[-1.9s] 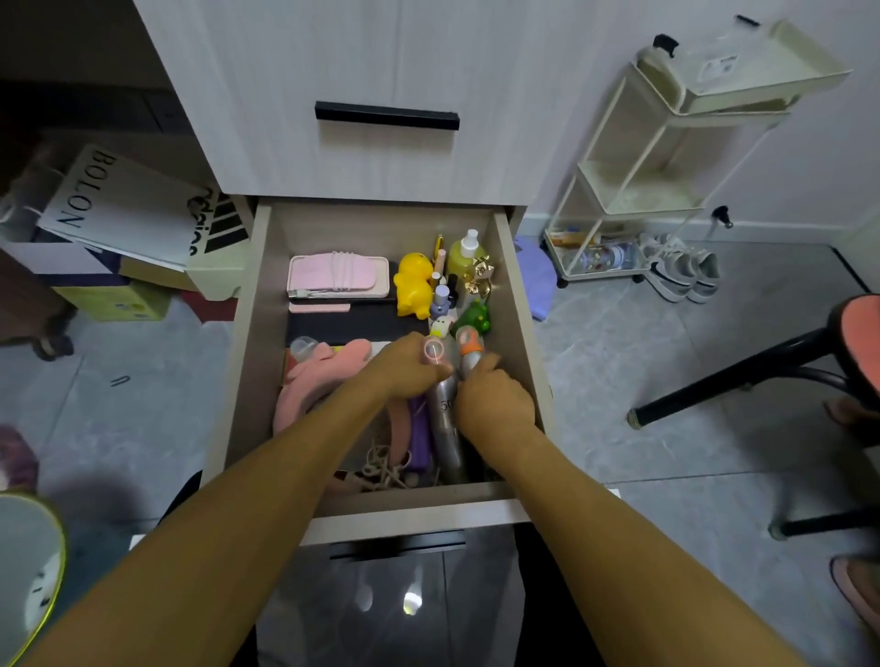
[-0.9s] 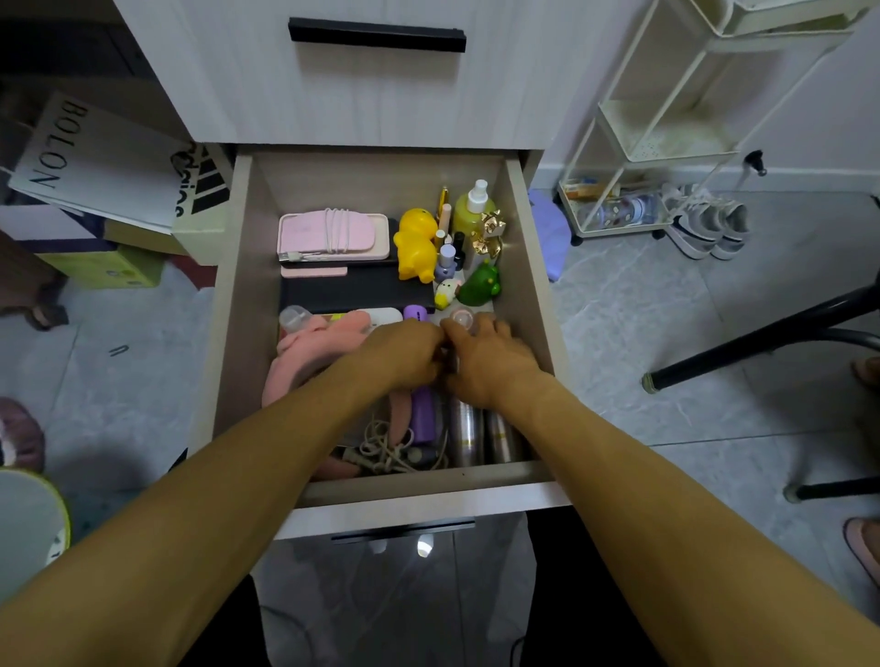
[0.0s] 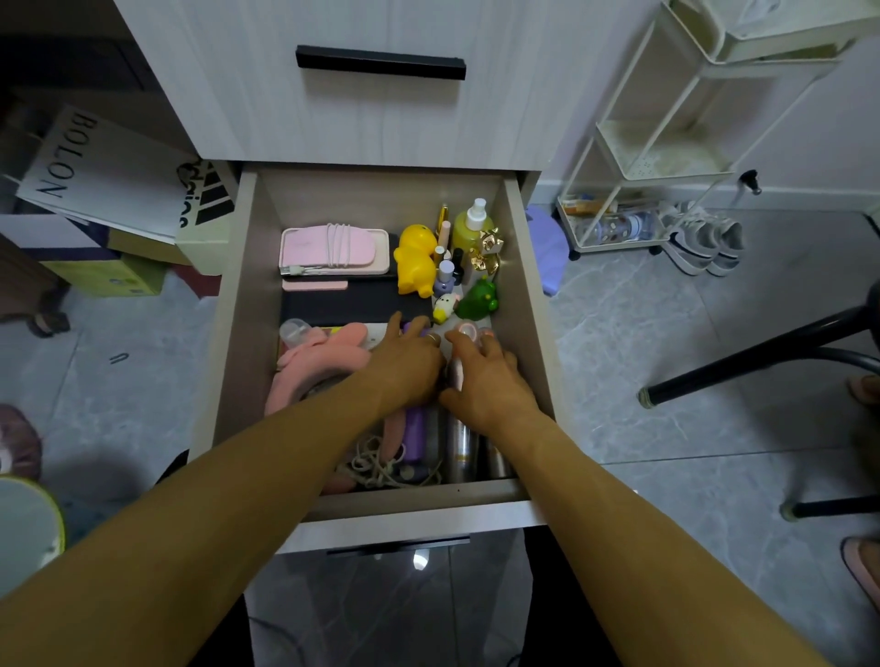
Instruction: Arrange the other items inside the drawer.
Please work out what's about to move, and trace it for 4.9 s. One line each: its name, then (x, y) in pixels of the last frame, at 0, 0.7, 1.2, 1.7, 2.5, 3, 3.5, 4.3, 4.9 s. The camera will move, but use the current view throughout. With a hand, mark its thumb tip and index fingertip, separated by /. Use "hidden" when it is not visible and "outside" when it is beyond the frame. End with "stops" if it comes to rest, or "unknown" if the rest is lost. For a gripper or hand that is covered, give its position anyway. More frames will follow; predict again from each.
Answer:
silver spray can with orange cap: (496, 455) (496, 455) (487, 404) (494, 413) (492, 403) (484, 393) stops
pink plush headband: (320, 366) (305, 389) (309, 389) (312, 390) (309, 390) (346, 398) (346, 380) (338, 361) (228, 308)
bright purple stick-shaped device: (415, 402) (408, 421) (411, 420) (413, 421) (411, 422) (394, 406) stops
thin white data cable: hidden (423, 407) (427, 406) (428, 407) (428, 408) (425, 410) (416, 407) (411, 418) (409, 378)
left hand: (441, 380)/(440, 371) (393, 374)/(392, 372) (395, 380)/(398, 370) (397, 376)/(400, 367) (396, 379)/(399, 372) (387, 390)/(396, 352) (312, 391)/(314, 336) (328, 352)/(282, 295) (254, 318)/(193, 307)
right hand: (445, 389)/(450, 328) (447, 400)/(448, 343) (462, 411)/(473, 352) (479, 397)/(470, 361) (481, 408)/(472, 370) (440, 369)/(430, 372) (392, 357)/(401, 338) (406, 350)/(402, 326) (327, 412)/(340, 414)

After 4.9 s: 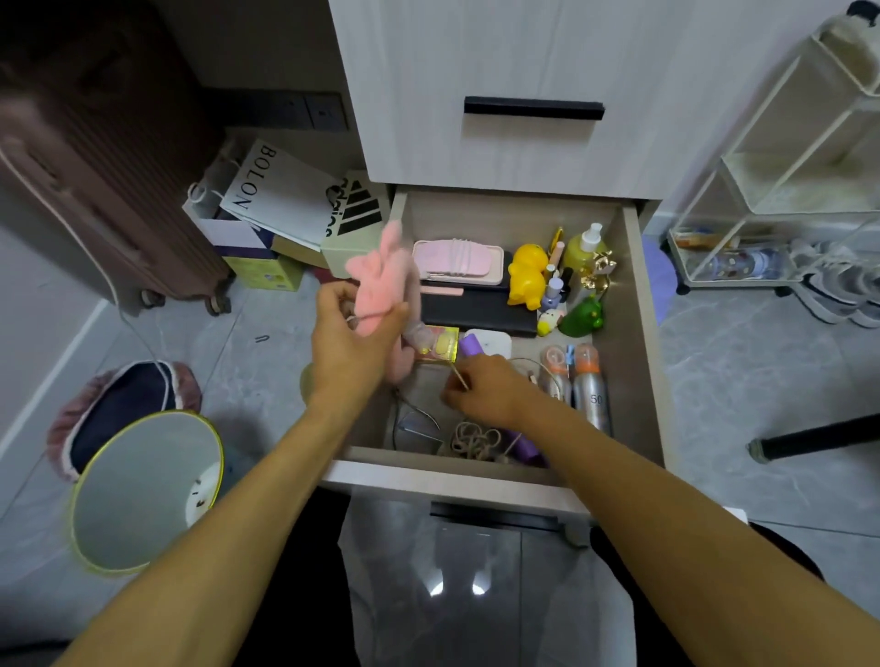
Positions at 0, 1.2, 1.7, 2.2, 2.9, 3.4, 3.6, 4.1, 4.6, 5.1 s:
pink plush headband: (386, 296) (372, 291) (372, 289) (423, 301) (414, 324) (386, 340) stops
bright purple stick-shaped device: (492, 392) (497, 365) (518, 355) stops
lavender hair straightener with bundled white cord: (465, 439) (448, 427) (496, 407) (563, 383) (496, 405) (460, 434) (451, 431) (466, 439) (480, 447) (469, 442)
thin white data cable: (516, 375) (546, 386) (556, 364) (509, 313) (536, 353) (554, 380) stops
metal eyelash curler: (414, 415) (414, 415) (414, 415) (414, 415) (414, 415) hidden hidden hidden hidden (420, 384)
left hand: (406, 304)/(364, 292) (386, 297)/(346, 290) (386, 289)/(350, 291) (440, 318)/(402, 301) (435, 328)/(391, 318) (396, 330)/(362, 323) (392, 330)/(356, 324) stops
right hand: (444, 394)/(453, 398) (423, 397)/(423, 386) (484, 353)/(489, 345) (566, 313)/(567, 289) (516, 346)/(518, 311) (425, 412)/(423, 381) (437, 430)/(415, 364) (405, 397)/(428, 371) (422, 400)/(425, 382) (426, 399)/(432, 393)

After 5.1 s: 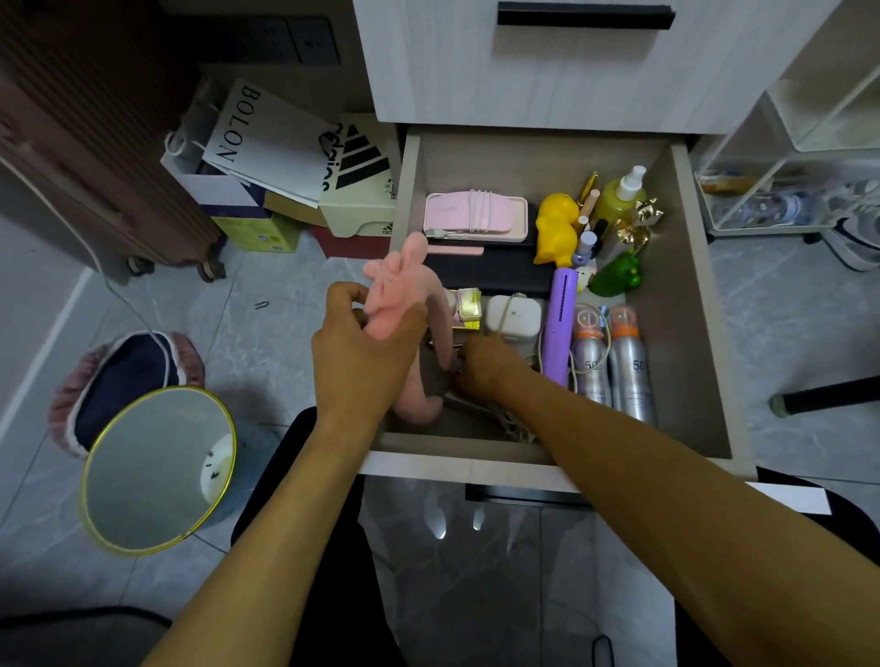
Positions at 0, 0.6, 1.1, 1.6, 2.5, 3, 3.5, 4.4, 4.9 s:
pink plush headband: (410, 309) (409, 309) (415, 304) (487, 326) (503, 354) (493, 363) (479, 364) (481, 377) (479, 377)
lavender hair straightener with bundled white cord: (498, 414) (514, 419) (532, 389) (648, 409) (643, 401) (664, 357) stops
thin white data cable: (590, 344) (590, 344) (577, 338) (564, 332) (594, 290) (637, 319) (625, 303) stops
left hand: (418, 301)/(373, 296) (413, 299)/(367, 291) (452, 303)/(393, 294) (508, 321)/(479, 314) (536, 368)/(502, 327) (512, 390)/(483, 389) (508, 383)/(487, 381) (513, 424)/(506, 414) (498, 415)/(488, 384)
right hand: (450, 370)/(455, 362) (447, 364)/(461, 349) (507, 281)/(514, 283) (611, 272)/(617, 272) (618, 331)/(620, 282) (574, 374)/(558, 361) (533, 392)/(510, 366) (542, 393)/(537, 373) (542, 371)/(540, 356)

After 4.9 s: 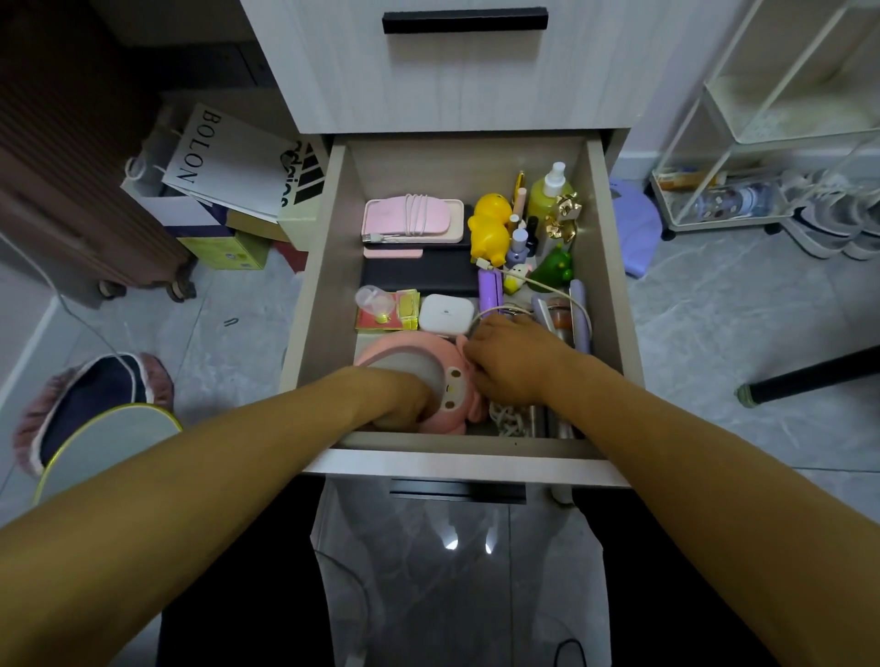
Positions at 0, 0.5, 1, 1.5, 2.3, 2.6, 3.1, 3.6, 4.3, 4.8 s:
bright purple stick-shaped device: (491, 303) (491, 303) (491, 303) (491, 303) (501, 322) (498, 315) (451, 354) (412, 372) (457, 376) (498, 369)
lavender hair straightener with bundled white cord: (560, 331) (560, 331) (560, 331) (560, 331) (560, 331) (560, 331) (560, 331) (528, 366) (526, 319) (559, 309)
thin white data cable: (539, 298) (539, 298) (539, 298) (539, 298) (532, 296) (526, 298) (516, 305) (521, 311) (485, 304) (495, 297)
left hand: (427, 413)/(423, 383) (396, 342)/(386, 321) (388, 330)/(388, 326) (395, 335)/(384, 333) (514, 335)/(482, 339) (499, 321)/(483, 333) (444, 355)/(441, 363) (426, 362)/(424, 367) (466, 378)/(473, 391) (495, 367)/(493, 376)
right hand: (470, 367)/(472, 353) (454, 320)/(457, 288) (461, 315)/(457, 293) (464, 327)/(452, 301) (543, 336)/(530, 331) (541, 337)/(526, 328) (528, 343)/(521, 336) (500, 430)/(474, 382) (546, 316)/(555, 308) (554, 317)/(569, 301)

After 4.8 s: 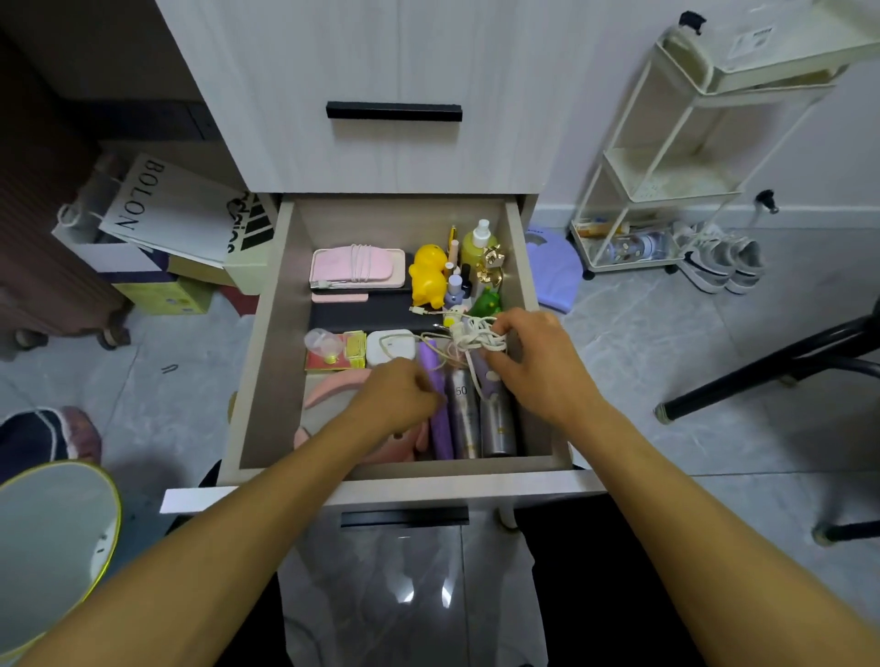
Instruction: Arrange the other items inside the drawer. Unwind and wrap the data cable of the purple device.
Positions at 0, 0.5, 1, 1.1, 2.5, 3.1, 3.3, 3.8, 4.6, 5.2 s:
lavender hair straightener with bundled white cord: (477, 345) (524, 346) (561, 295) (572, 288) hidden outside outside outside outside outside
thin white data cable: (433, 336) (440, 334) (479, 348) (478, 347) (445, 374) stops
left hand: (436, 398)/(434, 406) (496, 389)/(504, 378) (461, 256)/(477, 274) (462, 248)/(478, 265) outside (369, 620)/(392, 602) (376, 628)/(383, 604) (372, 632)/(378, 611) (368, 629)/(363, 607) (348, 624)/(338, 600)
right hand: (483, 351)/(494, 337) (521, 342)/(536, 346) (548, 290)/(560, 313) (546, 282)/(561, 304) outside/(446, 665) (400, 636)/(388, 621) (409, 630)/(393, 608) (419, 622)/(406, 601) (455, 604)/(435, 609) (422, 639)/(427, 635)

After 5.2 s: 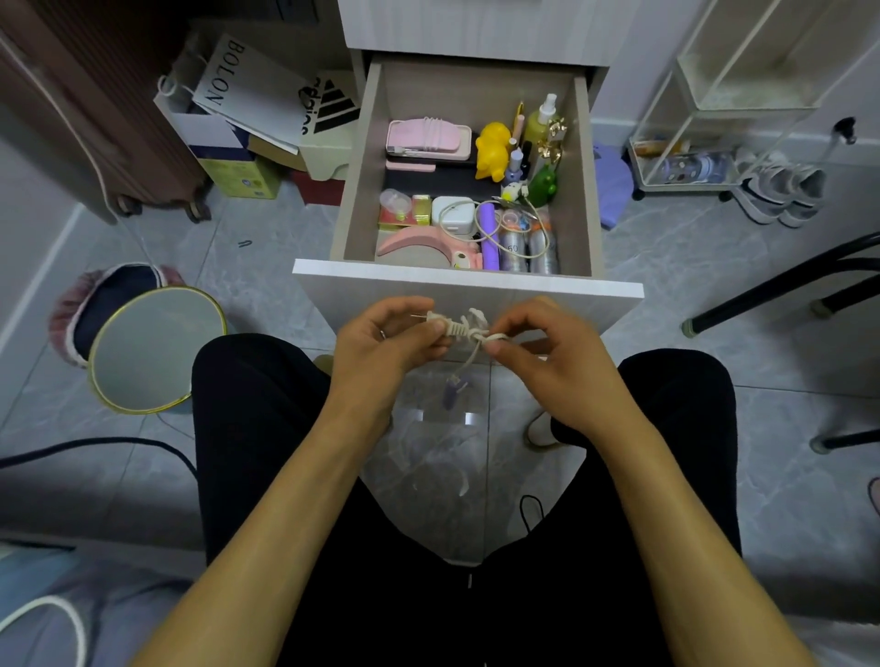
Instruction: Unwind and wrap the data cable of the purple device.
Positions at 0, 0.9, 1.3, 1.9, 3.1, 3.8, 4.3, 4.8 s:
lavender hair straightener with bundled white cord: (466, 340) (471, 326) (465, 338) (448, 339) (470, 343) (462, 338) (457, 345) (471, 336)
left hand: (439, 325)/(434, 307) (467, 326)/(474, 326) (470, 339)/(470, 343) (432, 322)/(438, 328) (444, 319)/(441, 303) (436, 314)/(425, 299) (446, 318)/(437, 296) (450, 314)/(437, 281)
right hand: (489, 342)/(493, 339) (492, 339)/(491, 336) (472, 345)/(470, 347) (462, 332)/(463, 328) (501, 324)/(504, 317) (501, 330)/(490, 329) (496, 314)/(481, 306) (486, 343)/(486, 342)

